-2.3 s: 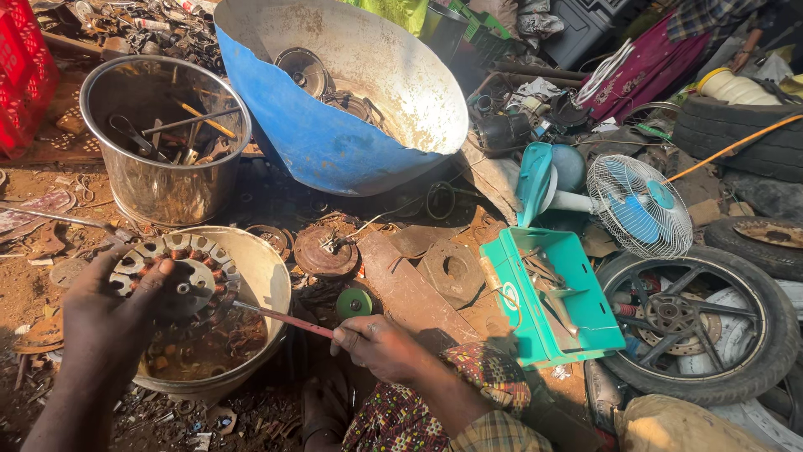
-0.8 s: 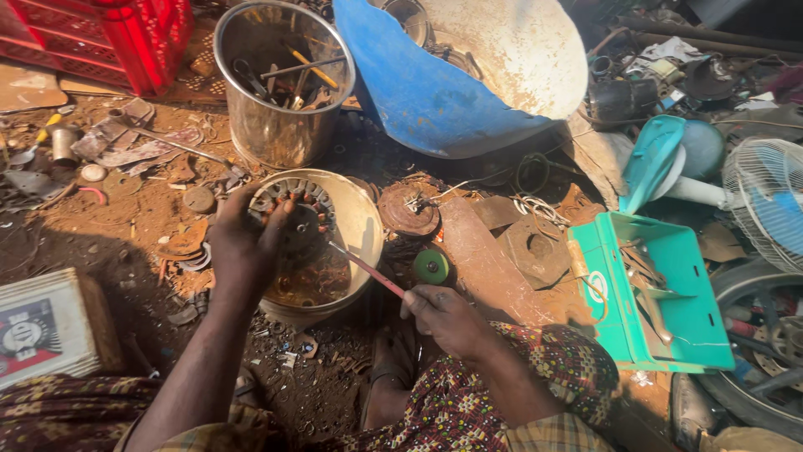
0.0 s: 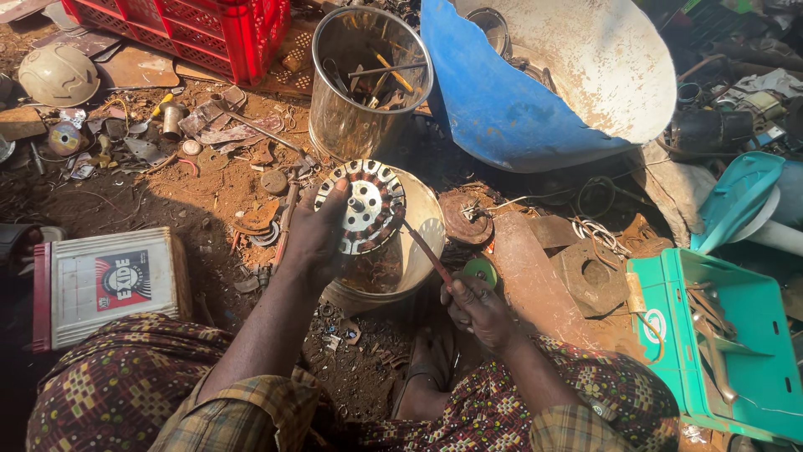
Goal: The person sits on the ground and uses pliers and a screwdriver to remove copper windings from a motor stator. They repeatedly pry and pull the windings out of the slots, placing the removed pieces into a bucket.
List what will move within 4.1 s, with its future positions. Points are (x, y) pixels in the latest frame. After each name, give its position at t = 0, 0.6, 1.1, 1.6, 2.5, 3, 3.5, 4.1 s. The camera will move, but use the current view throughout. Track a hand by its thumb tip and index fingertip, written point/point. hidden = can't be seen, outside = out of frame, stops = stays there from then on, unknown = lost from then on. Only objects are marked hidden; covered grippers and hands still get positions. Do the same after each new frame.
round motor stator with copper windings: (361, 206) (359, 205) (372, 208) (359, 203) (368, 218) (378, 209) (381, 202) (330, 190)
red-handled screwdriver: (439, 266) (435, 256) (420, 257) (446, 244) (398, 192) (432, 194) (474, 186) (445, 177)
left hand: (343, 184)/(346, 179) (350, 187)/(329, 171) (374, 206)/(354, 189) (350, 185)/(333, 177) (368, 199)/(351, 194) (375, 199)/(352, 184) (375, 191)/(351, 180) (318, 168)/(297, 167)
right hand: (459, 281)/(449, 297) (457, 270)/(457, 299) (440, 274)/(444, 300) (479, 273)/(474, 285) (398, 230)/(410, 238) (411, 233)/(422, 248) (435, 217)/(434, 230) (414, 212)/(423, 207)

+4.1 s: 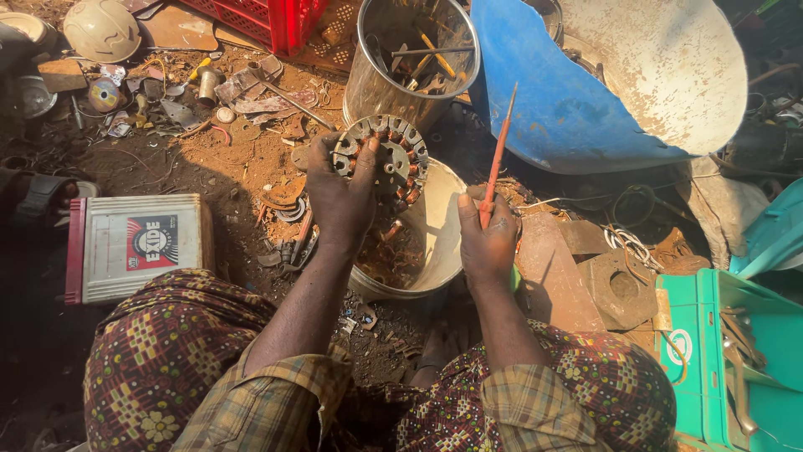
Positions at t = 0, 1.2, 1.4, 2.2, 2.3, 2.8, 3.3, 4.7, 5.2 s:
round motor stator with copper windings: (381, 163) (432, 198) (426, 203) (414, 190) (415, 190) (418, 189) (416, 189) (407, 176) (397, 170)
red-handled screwdriver: (497, 161) (488, 210) (480, 211) (492, 291) (488, 293) (500, 289) (503, 285) (483, 250) (479, 232)
left hand: (372, 139)/(352, 137) (377, 189)/(409, 189) (382, 188)/(428, 190) (391, 185)/(412, 180) (390, 185)/(412, 179) (391, 186)/(415, 181) (388, 187)/(415, 184) (417, 194)/(424, 188) (405, 191)/(407, 181)
right hand: (461, 194)/(469, 190) (469, 221)/(465, 230) (460, 227)/(456, 228) (512, 330)/(512, 309) (511, 329)/(512, 307) (518, 323)/(521, 299) (522, 320)/(525, 293) (495, 284)/(498, 268) (496, 261)/(492, 249)

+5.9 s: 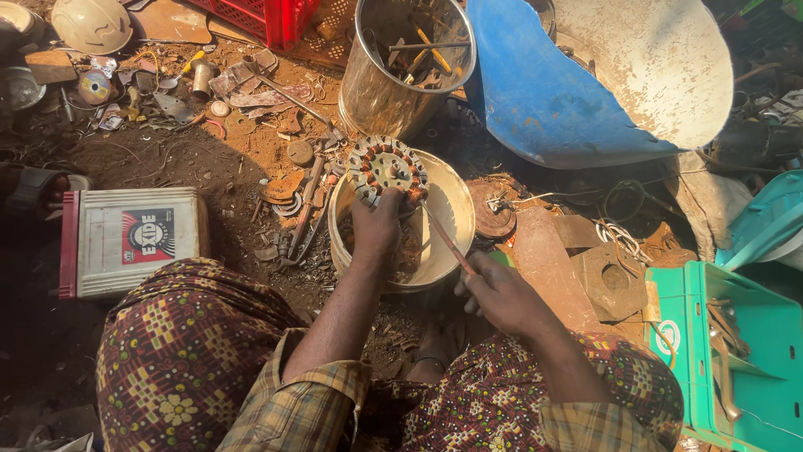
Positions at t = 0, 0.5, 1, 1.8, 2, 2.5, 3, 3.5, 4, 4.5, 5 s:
round motor stator with copper windings: (388, 173) (397, 180) (402, 171) (418, 157) (420, 154) (424, 147) (432, 141) (379, 139) (389, 141) stops
red-handled screwdriver: (454, 251) (435, 184) (434, 178) (444, 200) (472, 173) (482, 171) (498, 186) (457, 158) (454, 156) (443, 246) (441, 242)
left hand: (398, 189)/(395, 178) (396, 180)/(410, 179) (411, 191)/(419, 191) (424, 177)/(427, 173) (429, 175)/(428, 165) (432, 174)/(433, 162) (431, 177)/(423, 133) (379, 151)/(379, 135) (362, 143)/(381, 133) (377, 148)/(378, 134) (390, 157)/(385, 139)
right hand: (466, 272)/(462, 276) (424, 222)/(424, 200) (428, 209)/(441, 222) (440, 204)/(450, 226) (444, 201)/(451, 222) (446, 200)/(447, 225) (469, 192)/(472, 216) (446, 187)/(454, 193) (435, 186)/(434, 193) (462, 283)/(449, 255) (456, 268)/(441, 245)

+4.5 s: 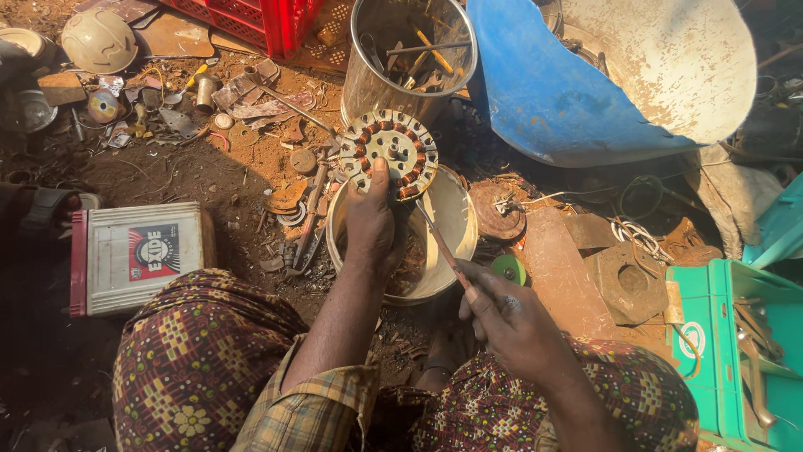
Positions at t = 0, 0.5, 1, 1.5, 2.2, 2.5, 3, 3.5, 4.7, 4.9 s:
round motor stator with copper windings: (389, 154) (394, 156) (394, 154) (400, 157) (397, 166) (431, 171) (429, 173) (433, 175) (429, 187) (428, 182)
red-handled screwdriver: (449, 257) (447, 253) (428, 253) (452, 265) (500, 235) (457, 222) (455, 217) (450, 206) (456, 225) (451, 216)
left hand: (380, 163)/(382, 149) (393, 172)/(388, 153) (386, 167)/(392, 152) (402, 172)/(396, 156) (400, 181)/(395, 165) (432, 197)/(428, 185) (432, 201)/(425, 179) (439, 195)/(432, 178) (430, 198)/(425, 186) (430, 193)/(424, 184)
right hand: (469, 294)/(456, 265) (462, 279)/(449, 255) (432, 271)/(424, 254) (453, 269)/(438, 270) (472, 245)/(473, 261) (441, 210)/(436, 223) (439, 231)/(438, 239) (440, 234)/(449, 240) (442, 230)/(438, 247) (438, 228)/(444, 239)

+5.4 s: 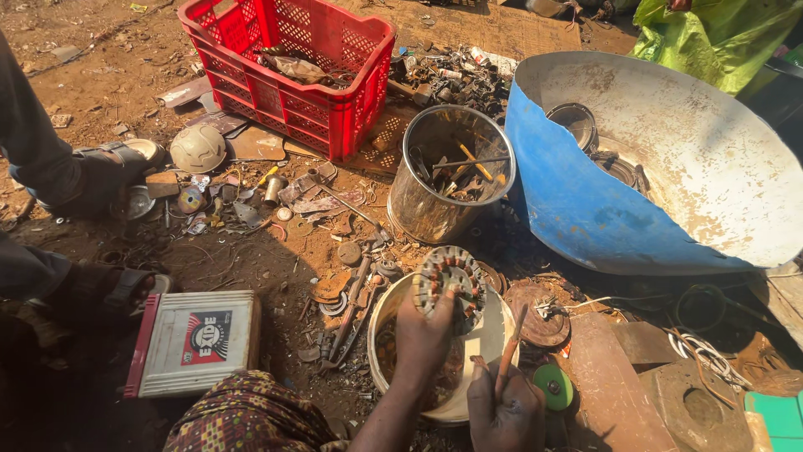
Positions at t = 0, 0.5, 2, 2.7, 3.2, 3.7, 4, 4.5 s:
round motor stator with copper windings: (450, 289) (422, 290) (444, 289) (454, 286) (438, 288) (425, 284) (426, 283) (433, 284)
red-handled screwdriver: (508, 354) (501, 330) hidden hidden (599, 328) (490, 360) (485, 367) (491, 363)
left hand: (454, 293)/(452, 283) (423, 298)/(419, 286) (441, 293)/(440, 283) (452, 293)/(448, 281) (432, 288)/(430, 277) (421, 286)/(418, 272) (421, 288)/(417, 274) (427, 289)/(425, 279)
right hand: (482, 366)/(485, 375) (491, 339)/(492, 334) unknown

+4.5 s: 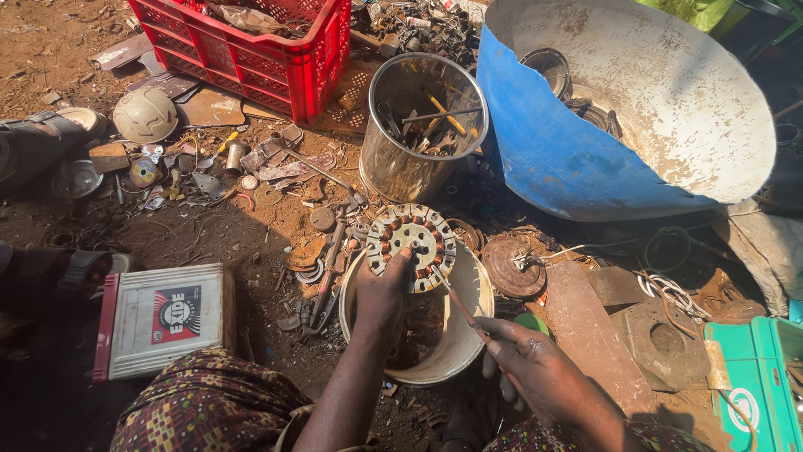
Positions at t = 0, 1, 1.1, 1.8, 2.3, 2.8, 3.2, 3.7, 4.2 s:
round motor stator with copper windings: (412, 249) (414, 241) (410, 245) (414, 240) (412, 238) (420, 244) (419, 238) (420, 235) (411, 239)
red-handled screwdriver: (472, 321) (465, 312) (463, 321) (471, 314) (471, 316) (475, 321) (464, 328) (463, 321) (518, 312)
left hand: (405, 254)/(403, 244) (411, 250)/(406, 237) (407, 250)/(402, 237) (413, 245)/(410, 233) (414, 249)/(407, 238) (415, 238)/(415, 230) (414, 237)/(409, 232) (414, 237)/(407, 233) (399, 242)/(403, 238)
right hand: (491, 345)/(478, 326) (475, 337)/(465, 312) (476, 348)/(469, 322) (491, 347)/(488, 360) (492, 342)/(490, 369) (487, 339)/(493, 360) (480, 343)/(472, 371) (473, 340)/(469, 361) (536, 344)/(542, 353)

